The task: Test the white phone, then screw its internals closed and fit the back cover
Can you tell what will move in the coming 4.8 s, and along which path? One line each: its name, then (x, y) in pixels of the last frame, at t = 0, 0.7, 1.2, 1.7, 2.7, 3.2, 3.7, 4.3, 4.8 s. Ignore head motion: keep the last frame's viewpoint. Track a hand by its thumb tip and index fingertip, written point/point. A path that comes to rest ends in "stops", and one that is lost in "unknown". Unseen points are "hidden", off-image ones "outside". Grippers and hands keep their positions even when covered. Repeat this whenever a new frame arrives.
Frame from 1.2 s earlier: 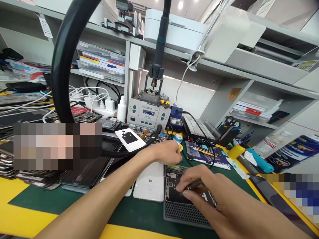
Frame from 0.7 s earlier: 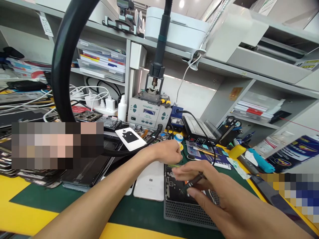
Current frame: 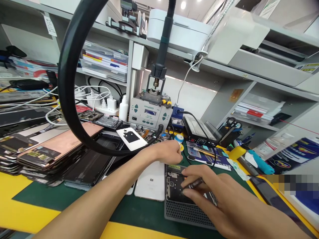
dark grey precision screwdriver: (193, 185) (194, 184) (230, 154) (236, 156) (227, 158) (235, 155) (239, 156) (240, 157) (242, 156)
left hand: (184, 165)/(180, 161) (183, 165)/(180, 161) (182, 161)/(181, 156) (181, 161)/(179, 167) (188, 161)/(186, 167) (196, 153)/(189, 155) (199, 156)/(195, 158) (200, 157)/(196, 159) (204, 155)/(197, 158)
right hand: (192, 195)/(183, 181) (196, 193)/(185, 181) (225, 156)/(226, 142) (230, 153)/(230, 143) (223, 158)/(223, 146) (233, 153)/(237, 143) (236, 155)/(244, 145) (236, 156)/(246, 146) (239, 155)/(248, 146)

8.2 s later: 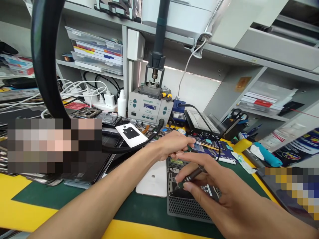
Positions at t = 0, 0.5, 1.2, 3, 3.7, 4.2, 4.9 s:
dark grey precision screwdriver: (189, 178) (186, 178) (180, 185) (189, 185) (224, 151) (227, 152) (234, 150)
left hand: (196, 141)/(193, 147) (201, 156)/(192, 160) (201, 162)/(197, 165) (198, 155)/(194, 159) (186, 156)/(185, 160) (188, 154)/(185, 160) (196, 148)/(193, 147)
right hand: (192, 189)/(177, 157) (186, 189)/(173, 170) (184, 194)/(170, 185) (190, 191)/(183, 188) (217, 148)/(218, 145) (220, 150)/(221, 146) (231, 146)/(233, 143)

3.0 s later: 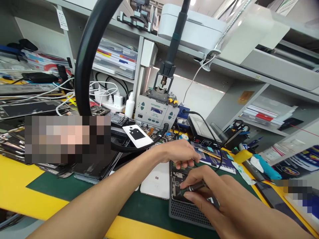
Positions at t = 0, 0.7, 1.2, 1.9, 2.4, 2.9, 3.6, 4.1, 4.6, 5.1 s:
dark grey precision screwdriver: (193, 188) (227, 160) (229, 160) (236, 159) (240, 160) (246, 159) (251, 161) (249, 164) (217, 174) (198, 172)
left hand: (202, 160)/(198, 164) (189, 162)/(187, 165) (191, 159)/(188, 165) (200, 154)/(197, 153) (208, 151)/(205, 154) (209, 151)/(207, 157) (208, 152)/(207, 157) (210, 147)/(206, 158) (199, 137)/(196, 147) (197, 138)/(196, 144)
right hand: (194, 194)/(188, 191) (220, 156)/(221, 153) (223, 158)/(223, 154) (234, 155)/(236, 153) (240, 155)/(242, 152) (246, 156)/(249, 152) (246, 159)/(255, 155) (243, 164)/(255, 159) (210, 176)/(211, 165) (194, 179)/(190, 163)

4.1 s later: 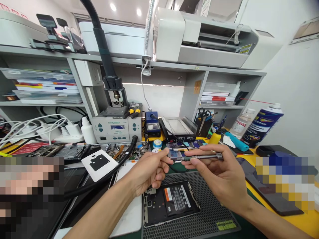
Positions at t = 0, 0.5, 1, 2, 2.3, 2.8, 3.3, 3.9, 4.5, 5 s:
dark grey precision screwdriver: (199, 157) (169, 183) (151, 189) (140, 197) (142, 194) (142, 195) (145, 196) (186, 149) (191, 155) (192, 156)
left hand: (171, 149)/(172, 161) (160, 142)/(162, 153) (158, 144)/(159, 151) (156, 142)/(159, 145) (156, 142)/(159, 144) (156, 142)/(158, 144) (157, 143)/(159, 144) (160, 155)/(159, 153) (160, 170)/(160, 174) (162, 166)/(160, 170)
right hand: (196, 159)/(203, 150) (164, 188)/(163, 175) (151, 197)/(141, 182) (143, 207)/(138, 205) (142, 203)/(140, 201) (141, 201)/(135, 196) (147, 206)/(138, 201) (178, 149)/(184, 141) (186, 155)/(188, 148) (187, 154)/(189, 146)

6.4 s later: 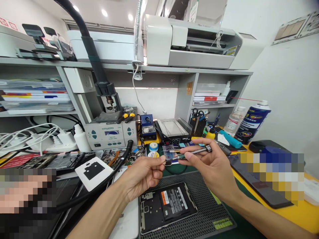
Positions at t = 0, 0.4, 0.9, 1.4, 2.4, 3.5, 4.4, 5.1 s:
dark grey precision screwdriver: (191, 153) (191, 158) (163, 169) (146, 172) (135, 179) (138, 174) (144, 171) (175, 161)
left hand: (167, 156)/(162, 164) (166, 158)/(163, 165) (149, 144)/(152, 153) (144, 141)/(147, 150) (140, 140)/(145, 148) (142, 141)/(145, 143) unknown
right hand: (187, 152)/(194, 142) (185, 159)/(193, 148) (159, 171)/(159, 159) (142, 178)/(136, 168) (134, 185)/(132, 183) (132, 187)/(130, 176) (140, 176)/(137, 166) (169, 162)/(172, 156)

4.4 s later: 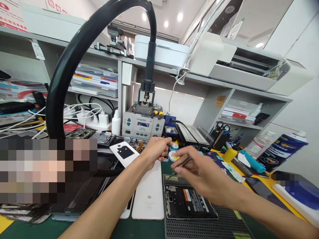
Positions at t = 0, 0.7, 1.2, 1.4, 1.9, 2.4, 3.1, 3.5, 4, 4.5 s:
dark grey precision screwdriver: (182, 164) (204, 164) (209, 161) (213, 159) (217, 158) stops
right hand: (179, 167)/(176, 158) (199, 164)/(200, 159) (206, 159)/(208, 154) (210, 156)/(213, 152) (213, 154)/(216, 150) (214, 155)/(218, 150) stops

